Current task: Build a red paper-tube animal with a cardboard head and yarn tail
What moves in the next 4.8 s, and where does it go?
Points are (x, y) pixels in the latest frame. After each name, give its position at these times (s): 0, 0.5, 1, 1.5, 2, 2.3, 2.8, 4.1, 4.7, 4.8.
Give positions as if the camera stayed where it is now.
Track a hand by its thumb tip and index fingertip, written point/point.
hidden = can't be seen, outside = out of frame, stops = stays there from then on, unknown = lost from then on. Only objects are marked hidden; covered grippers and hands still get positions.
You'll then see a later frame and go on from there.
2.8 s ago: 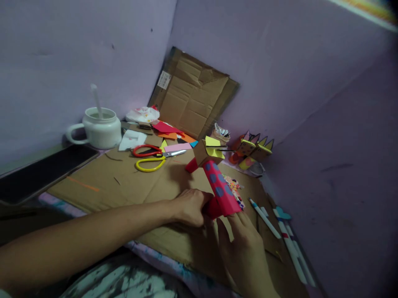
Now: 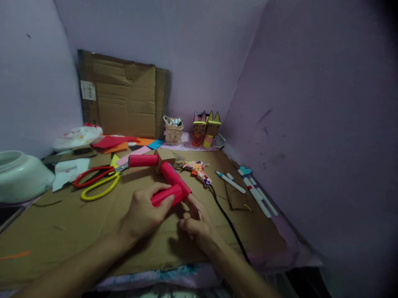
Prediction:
red paper-tube animal with cardboard head: (171, 175) (170, 175) (170, 175) (170, 175) (170, 175) (170, 175) (169, 175) (163, 168) (163, 172) (163, 172)
left hand: (171, 196)/(172, 189) (171, 197)/(172, 189) (170, 197)/(171, 190) (169, 198)/(171, 190) (170, 197)/(171, 190) (170, 198)/(171, 191) (169, 198)/(172, 190) (179, 204)/(180, 194) stops
right hand: (179, 225)/(173, 195) (178, 224)/(172, 193) (178, 225)/(172, 195) (178, 226)/(171, 194) (178, 225)/(172, 194) (178, 224)/(172, 194) (175, 224)/(171, 196) (179, 206)/(165, 197) (179, 204)/(171, 197) (178, 204)/(172, 197)

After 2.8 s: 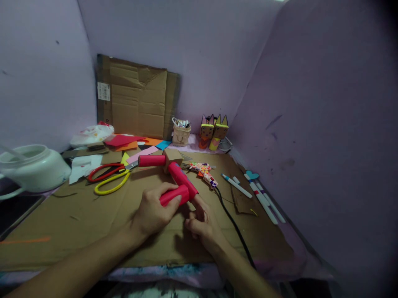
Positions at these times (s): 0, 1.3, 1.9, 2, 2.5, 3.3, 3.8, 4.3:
red paper-tube animal with cardboard head: (178, 175) (172, 168) (172, 171) (172, 172) (174, 172) (176, 170) (180, 171) (174, 164)
left hand: (178, 197)/(180, 189) (187, 204)/(188, 194) (187, 206)/(187, 195) (187, 205)/(188, 194) (186, 206)/(188, 195) (162, 184)/(171, 171) (177, 180)/(191, 167) (170, 169)/(184, 157)
right hand: (183, 222)/(180, 195) (188, 205)/(175, 195) (187, 203)/(179, 196) (186, 203)/(180, 196) (197, 202)/(191, 199) (209, 194)/(213, 176) (205, 179)/(212, 175) unknown

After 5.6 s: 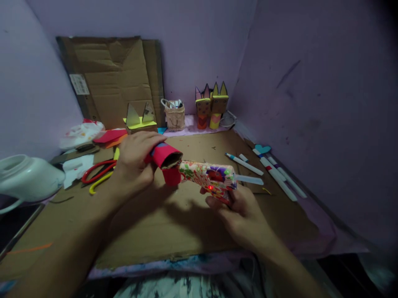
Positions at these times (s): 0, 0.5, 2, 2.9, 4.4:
red paper-tube animal with cardboard head: (155, 151) (156, 152) (156, 155) (162, 167) (159, 162)
floral-patterned hot glue gun: (213, 176) (216, 175) (220, 168) stops
left hand: (153, 158)/(167, 140) (153, 160)/(168, 142) (151, 162)/(168, 145) (151, 178)/(176, 153) (159, 198)/(163, 184)
right hand: (209, 198)/(202, 193) (212, 195)/(211, 199) (166, 186)/(166, 163) (176, 196)/(169, 191) (180, 199)/(172, 190)

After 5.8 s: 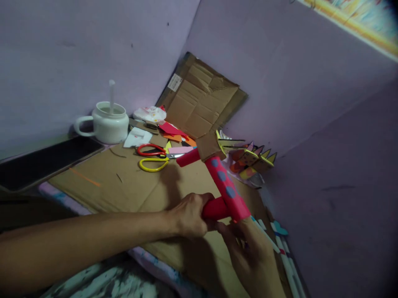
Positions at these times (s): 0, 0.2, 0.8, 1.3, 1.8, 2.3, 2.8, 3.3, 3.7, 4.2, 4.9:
red paper-tube animal with cardboard head: (220, 176) (219, 178) (215, 183) stops
left hand: (219, 229)/(212, 213) (217, 228)/(212, 216) (213, 229)/(207, 219) (212, 227)/(207, 218) (212, 227)/(207, 216) (212, 226)/(208, 217) (212, 227)/(208, 219) (210, 227)/(207, 219) (208, 227)/(206, 218) stops
right hand: (222, 225)/(221, 224) (219, 225)/(220, 225) (212, 225)/(217, 234) (213, 224)/(216, 232) (213, 224)/(214, 230) (213, 225)/(216, 231) (213, 225)/(215, 231) (214, 224)/(216, 233) (214, 224)/(217, 234) stops

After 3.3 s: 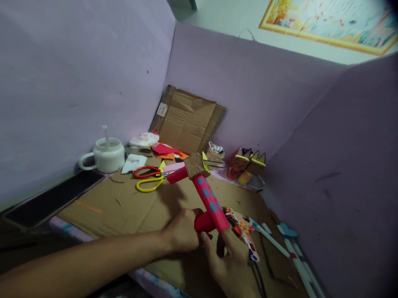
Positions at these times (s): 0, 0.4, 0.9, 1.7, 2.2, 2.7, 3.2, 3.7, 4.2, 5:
right hand: (206, 233)/(210, 241) (206, 233)/(211, 242) (206, 233)/(212, 245) (205, 233)/(212, 245) (206, 233)/(212, 244) (207, 233)/(211, 243) (207, 235)/(210, 241) (208, 238)/(208, 232) (205, 237)/(203, 226) (206, 234)/(201, 226)

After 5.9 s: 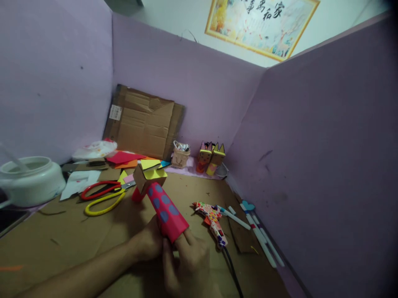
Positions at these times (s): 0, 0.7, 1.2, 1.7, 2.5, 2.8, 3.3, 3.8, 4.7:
left hand: (179, 238)/(174, 232) (181, 241)/(181, 233) (175, 243)/(191, 230) (160, 241)/(171, 222) (142, 202)/(143, 194) (142, 206)/(142, 197) (143, 205)/(144, 200) (140, 204)/(141, 195) (180, 240)/(181, 229)
right hand: (170, 246)/(164, 239) (176, 236)/(170, 228) (177, 234)/(175, 220) (176, 240)/(173, 229) (180, 234)/(179, 222) (180, 235)/(177, 225) (182, 232)/(180, 226) (181, 232)/(177, 227) (201, 239)/(182, 235)

